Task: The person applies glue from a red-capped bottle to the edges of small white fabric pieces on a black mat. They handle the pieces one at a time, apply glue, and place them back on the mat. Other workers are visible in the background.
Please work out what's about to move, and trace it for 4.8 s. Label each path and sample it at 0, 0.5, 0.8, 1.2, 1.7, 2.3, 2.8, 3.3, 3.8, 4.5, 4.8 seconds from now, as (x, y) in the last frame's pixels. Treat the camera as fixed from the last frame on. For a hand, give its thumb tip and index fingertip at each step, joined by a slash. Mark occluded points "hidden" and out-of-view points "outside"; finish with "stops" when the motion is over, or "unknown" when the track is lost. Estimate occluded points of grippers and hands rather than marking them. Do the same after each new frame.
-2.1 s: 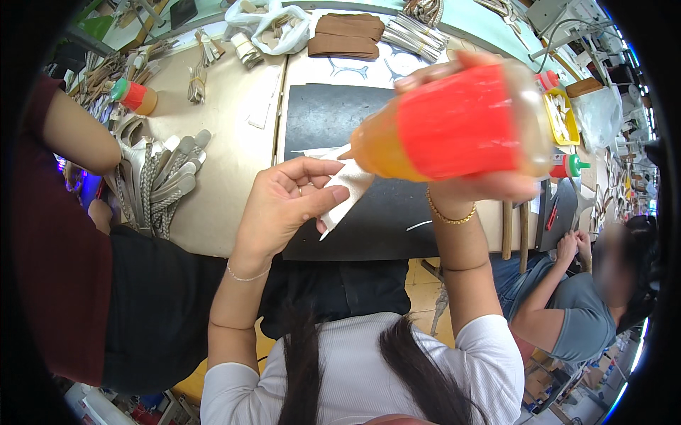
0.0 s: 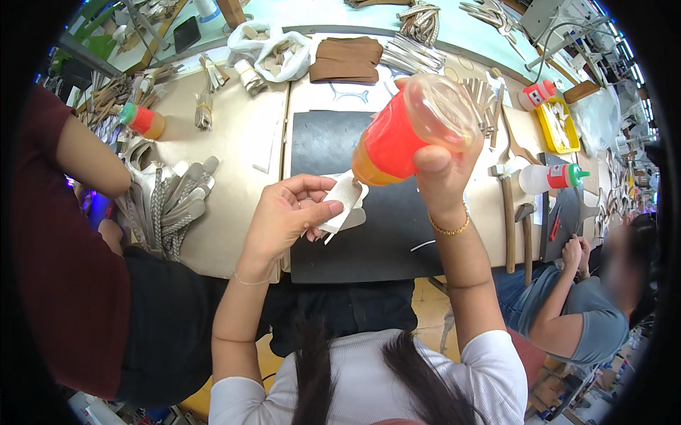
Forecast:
glue bottle with red label: (410, 133) (409, 135) (406, 138) (409, 145) (400, 159) (483, 142) (485, 147) (469, 149) (434, 138) (451, 148) (434, 154)
small white fabric piece: (340, 204) (341, 208) (339, 212) (341, 218) (340, 220) (259, 173) stops
small white fabric piece: hidden hidden hidden hidden hidden (345, 180) (345, 180) (341, 179) (351, 207) (354, 213) (353, 214)
left hand: (338, 204)/(334, 187) (339, 208)/(337, 192) (340, 209)/(338, 193) (343, 215)/(340, 198) (345, 215)/(344, 198) (262, 171)/(257, 171) (273, 171)/(257, 163) (341, 182)/(334, 172) (349, 209)/(346, 187) (350, 217)/(352, 195) (351, 217)/(353, 196)
right hand: (414, 154)/(404, 94) (414, 159)/(399, 89) (445, 167)/(414, 75) (437, 169)/(406, 87) (385, 201)/(386, 102) (570, 184)/(488, 78) (575, 190)/(491, 80) (548, 177)/(470, 80) (455, 177)/(439, 85) (474, 194)/(447, 82) (464, 204)/(426, 93)

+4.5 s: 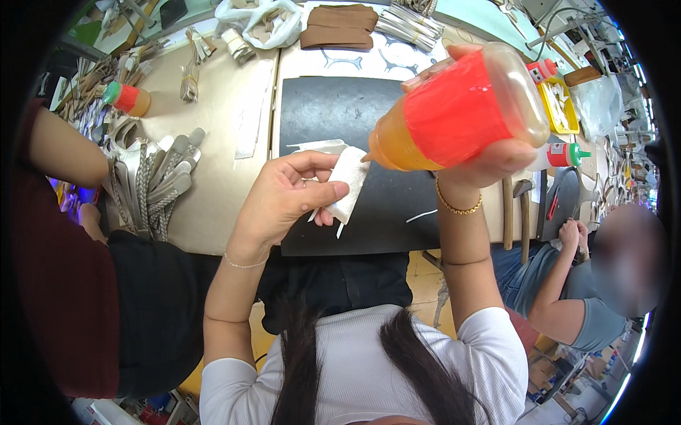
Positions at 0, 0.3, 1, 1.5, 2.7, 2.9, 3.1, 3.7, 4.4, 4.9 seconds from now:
glue bottle with red label: (455, 112) (437, 117) (423, 120) (477, 120) (434, 123) (427, 125) (422, 126) (444, 127) (420, 134) (424, 136)
small white fabric piece: (347, 185) (345, 186) (346, 191) (246, 161) stops
left hand: (343, 188)/(345, 166) (344, 189)/(346, 166) (347, 190)/(348, 170) (247, 162)/(239, 158) (347, 188)/(341, 167) (351, 193)/(347, 170) stops
right hand: (485, 160)/(450, 46) (476, 171)/(426, 56) (484, 180)/(428, 53) (566, 161)/(477, 57) (457, 165)/(440, 69) (441, 170)/(425, 76) (427, 170)/(420, 76) (489, 194)/(454, 60) (430, 190)/(423, 60) (436, 181)/(418, 69)

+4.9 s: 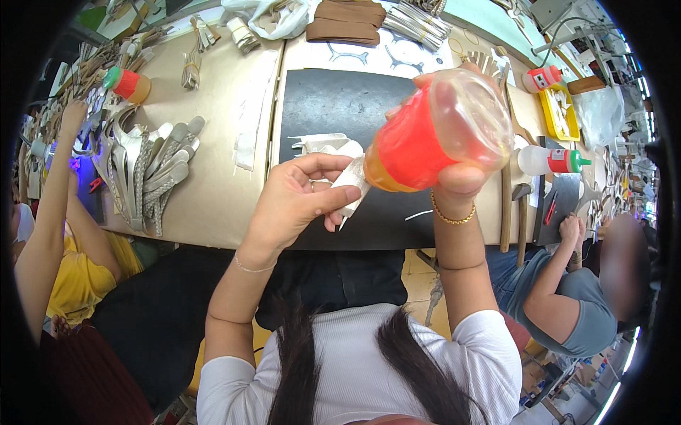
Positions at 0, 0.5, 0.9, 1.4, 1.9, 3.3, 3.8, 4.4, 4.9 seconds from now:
glue bottle with red label: (433, 134) (497, 133) (490, 133) (493, 134) (496, 136) (459, 116) (423, 120) (468, 115) (479, 114)
small white fabric piece: (351, 188) (245, 173) (237, 168) (242, 163) stops
small white fabric piece: hidden (334, 164) (334, 164) (334, 164) (337, 164) (344, 180) (344, 184) (321, 174) (245, 191)
left hand: (357, 189)/(354, 164) (248, 173)/(245, 165) (238, 171)/(232, 166) (242, 172)/(232, 165) (334, 174)/(331, 155) (339, 186)/(340, 165) (343, 190)/(343, 167) (315, 181)/(314, 168) (246, 199)/(238, 193)
right hand: (446, 179)/(429, 67) (579, 178)/(507, 72) (576, 175)/(499, 70) (577, 177)/(498, 69) (575, 167)/(491, 75) (526, 179)/(458, 55) (447, 166)/(414, 67) (554, 162)/(470, 50) (563, 135)/(476, 54)

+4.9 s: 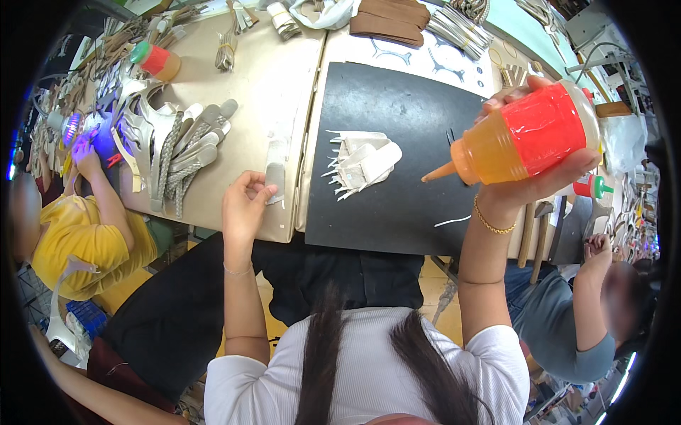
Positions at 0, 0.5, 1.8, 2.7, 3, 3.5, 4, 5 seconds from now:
glue bottle with red label: (526, 136) (527, 138) (497, 118) (516, 140) (499, 142) (496, 145) (526, 144) (526, 152)
small white fabric piece: hidden hidden (387, 172) (397, 191) (397, 195) (396, 193) (274, 70) (284, 59)
left hand: (274, 188)/(266, 181) (312, 178)/(301, 160) (382, 174)/(378, 153) (388, 191)/(389, 171) (389, 196)/(391, 176) (391, 194)/(393, 176) (272, 68)/(265, 63) (387, 240)/(376, 216)
right hand: (599, 170)/(527, 75) (601, 169)/(531, 77) (538, 153)/(510, 66) (562, 191)/(526, 75) (525, 189)/(496, 82) (533, 196)/(499, 77) (596, 185)/(529, 88) (598, 186)/(531, 93)

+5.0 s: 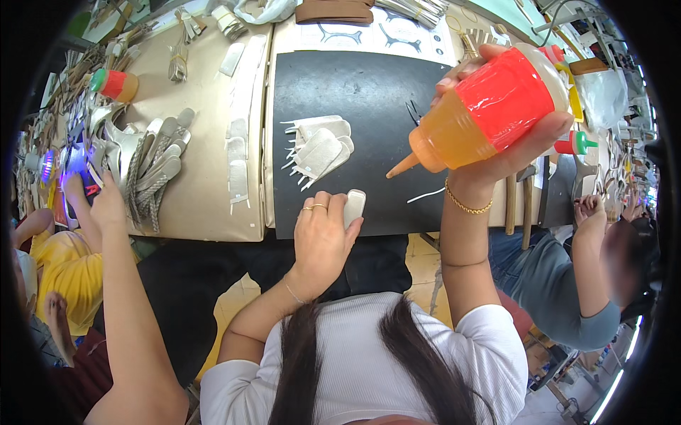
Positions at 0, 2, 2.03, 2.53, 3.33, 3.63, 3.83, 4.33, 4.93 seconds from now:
glue bottle with red label: (487, 109) (455, 145) (449, 145) (436, 143) (515, 126) (515, 126) (513, 131) (496, 125) (461, 122)
small white fabric piece: (353, 208) (350, 207) (350, 207) (351, 203) (223, 80) stops
small white fabric piece: (317, 153) (317, 153) (317, 153) (317, 153) (317, 153) (317, 153) (317, 153) (330, 157) (349, 183)
left hand: (360, 224)/(344, 201) (343, 214)/(347, 183) (343, 214)/(347, 183) (344, 208)/(348, 181) (214, 86)/(212, 80) (218, 78)/(212, 70) (247, 93)/(238, 87) (329, 172)/(318, 157) (345, 196)/(347, 162)
right hand: (578, 136)/(484, 46) (532, 206)/(452, 68) (508, 208)/(444, 69) (483, 223)/(421, 68) (586, 145)/(514, 65) (587, 143)/(512, 65) (586, 143)/(511, 67) (577, 141)/(493, 62) (515, 196)/(461, 58)

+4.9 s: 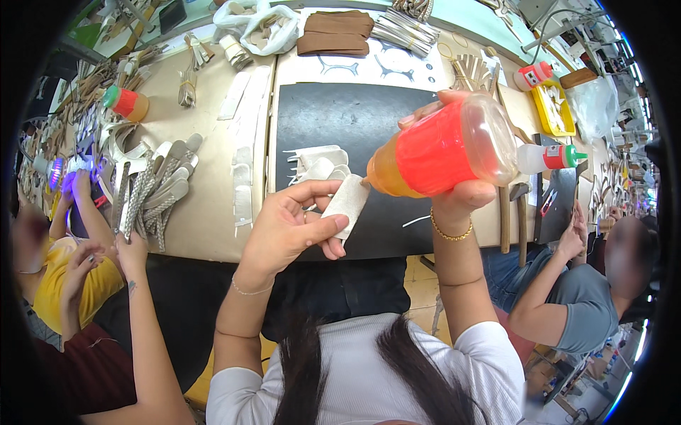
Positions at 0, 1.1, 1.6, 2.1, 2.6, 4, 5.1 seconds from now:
glue bottle with red label: (443, 149) (435, 161) (476, 161) (484, 154) (477, 150) (431, 136) (430, 159)
small white fabric piece: (346, 207) (342, 210) (334, 199) (220, 126) (212, 126) (220, 124) (220, 124)
small white fabric piece: hidden hidden hidden (320, 188) (320, 188) (334, 198) (336, 203)
left hand: (343, 219)/(345, 189) (344, 222)/(348, 196) (335, 207)/(334, 186) (223, 125)/(216, 120) (226, 128)/(212, 118) (332, 208)/(328, 178) (339, 211)/(338, 185)
right hand: (489, 210)/(445, 88) (496, 241)/(435, 93) (569, 222)/(488, 89) (563, 207)/(489, 94) (559, 197)/(481, 91) (477, 192)/(438, 75) (506, 245)/(435, 89)

